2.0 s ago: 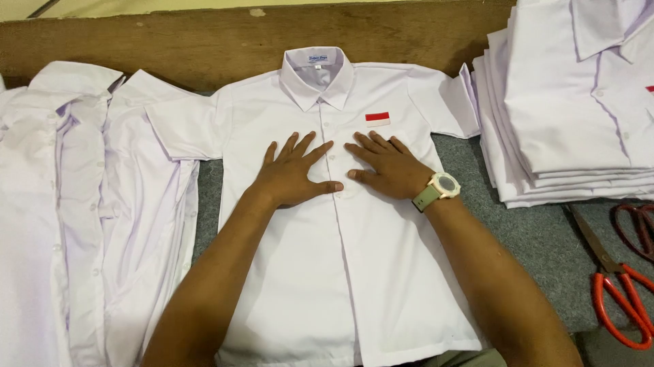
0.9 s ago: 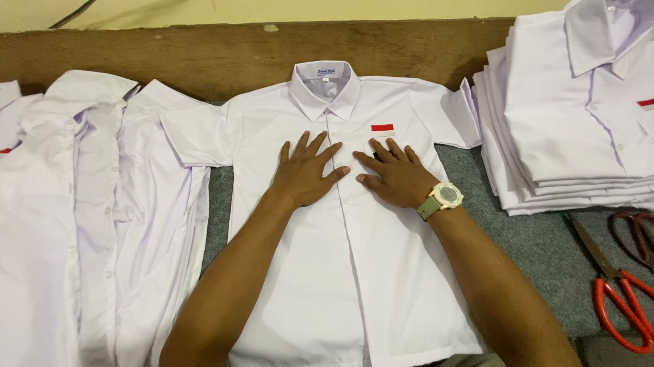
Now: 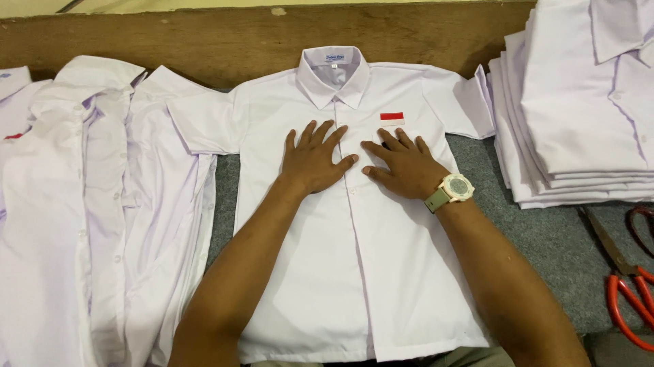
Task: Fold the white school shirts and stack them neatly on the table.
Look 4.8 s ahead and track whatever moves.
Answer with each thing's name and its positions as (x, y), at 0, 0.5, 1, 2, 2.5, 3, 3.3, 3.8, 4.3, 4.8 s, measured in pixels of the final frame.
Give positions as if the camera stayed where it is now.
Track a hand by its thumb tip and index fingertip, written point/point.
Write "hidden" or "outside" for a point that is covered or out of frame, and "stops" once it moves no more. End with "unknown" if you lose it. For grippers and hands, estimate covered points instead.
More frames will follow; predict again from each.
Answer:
left hand: (355, 155)/(343, 130) (356, 161)/(341, 132) (358, 167)/(342, 133) (331, 151)/(320, 126) (381, 199)/(385, 169) (380, 199)/(383, 167) (370, 191)/(378, 162) (358, 179)/(382, 155) (450, 156)/(445, 132) (452, 121)/(432, 102)
right hand: (365, 166)/(365, 145) (354, 130)/(358, 111) (369, 117)/(366, 108) (380, 358)/(367, 276) (388, 353)/(372, 294) (487, 290)/(510, 284) (514, 288)/(520, 308) (502, 318)/(519, 314) (507, 335)/(511, 325) (511, 341)/(519, 347)

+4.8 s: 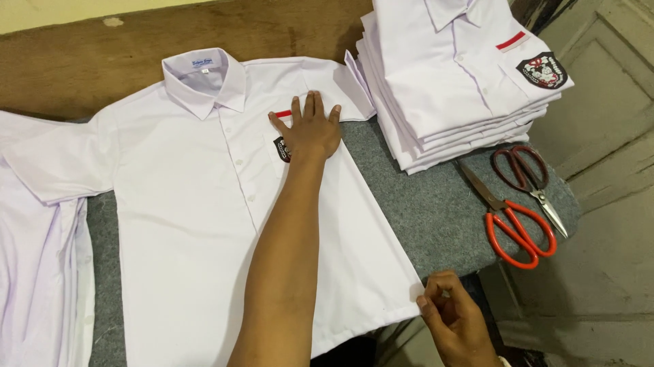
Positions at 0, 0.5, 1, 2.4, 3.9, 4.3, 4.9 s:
left hand: (333, 108)/(314, 92) (319, 87)/(305, 74) (320, 85)/(304, 73) (327, 81)/(305, 72) (325, 82)/(305, 72) (326, 82)/(305, 73) (301, 92)/(297, 63)
right hand: (422, 298)/(429, 301) (419, 304)/(425, 310) (422, 311)/(435, 320) unknown

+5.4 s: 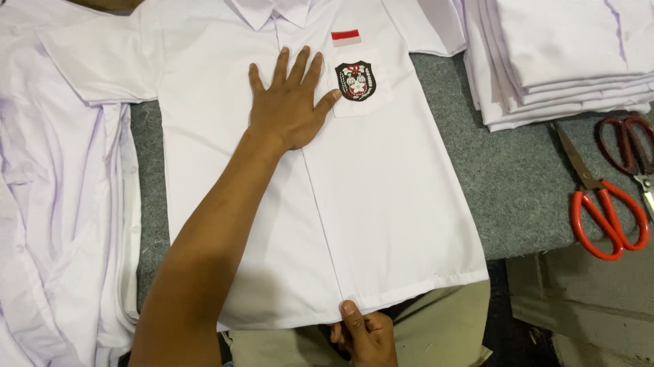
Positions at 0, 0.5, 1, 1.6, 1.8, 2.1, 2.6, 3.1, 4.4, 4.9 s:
left hand: (337, 90)/(317, 55) (344, 157)/(350, 113) (383, 245)/(408, 195) (384, 208)/(399, 191) (384, 204)/(399, 191) (387, 208)/(399, 190) (386, 203)/(399, 198) (387, 207)/(397, 207) (380, 202)/(407, 173) (392, 187)/(398, 188)
right hand: (347, 301)/(334, 341) (370, 316)/(378, 293) (450, 230)/(453, 221) (412, 213)/(418, 229) (412, 206)/(415, 226) (408, 208)/(414, 219) (412, 208)/(417, 229) (409, 220)/(408, 220) (416, 217)/(423, 235) (426, 213)/(435, 241)

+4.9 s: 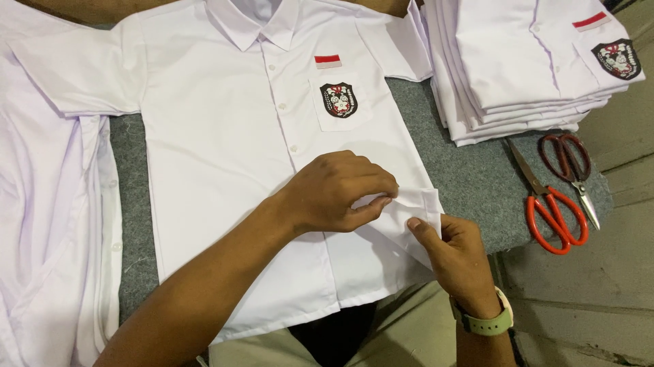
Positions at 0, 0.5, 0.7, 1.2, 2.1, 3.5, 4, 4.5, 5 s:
left hand: (385, 196)/(391, 197) (371, 199)/(384, 193) (375, 194)/(382, 192) (375, 200)/(386, 189) (372, 205)/(377, 188) (354, 190)/(386, 186) (361, 199)/(389, 183) (371, 211)/(386, 194) (340, 210)/(351, 207)
right hand: (411, 221)/(421, 246) (412, 221)/(436, 249) (412, 220)/(429, 248) (410, 219)/(403, 225) (406, 219)/(418, 240) (406, 218)/(418, 241) (409, 219)/(422, 241) (412, 211)/(404, 211) (410, 249)/(407, 240)

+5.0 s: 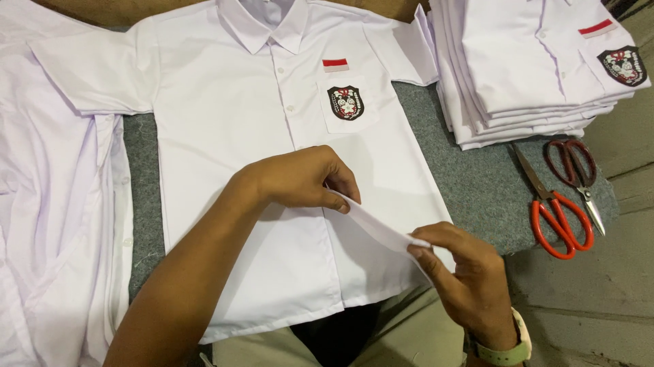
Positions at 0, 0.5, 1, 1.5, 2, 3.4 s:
left hand: (345, 210)/(356, 208) (337, 152)/(336, 166) (320, 133)/(323, 141) (282, 150)/(260, 102) (295, 275)/(286, 224) (202, 329)/(188, 333)
right hand: (413, 249)/(411, 241) (365, 308)/(361, 295) (354, 320)/(349, 301) (398, 253)/(398, 219) (340, 218)/(336, 183) (257, 152)/(249, 130)

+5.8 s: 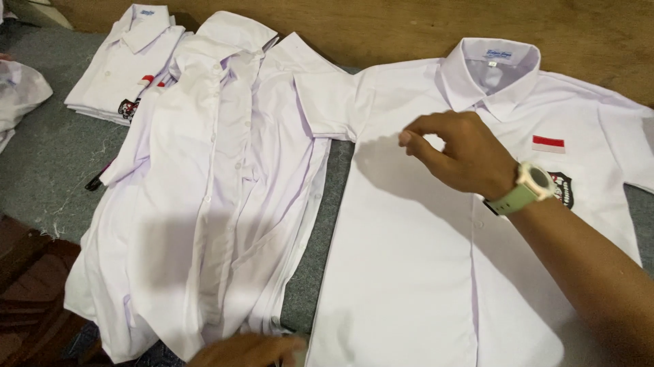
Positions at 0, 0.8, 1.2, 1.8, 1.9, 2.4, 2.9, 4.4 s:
left hand: outside/(302, 351) (312, 125)/(293, 106) (353, 116)/(360, 91) (430, 120)/(420, 104) (432, 113)/(420, 93) (443, 122)/(425, 99) (460, 127)/(454, 100) (517, 262)/(505, 184)
right hand: (403, 134)/(401, 147) (433, 206)/(426, 182) (431, 206)/(425, 181) (434, 206)/(427, 182) (435, 207)/(428, 182) (435, 207)/(427, 181) (460, 193)/(451, 182) (573, 171)/(539, 181)

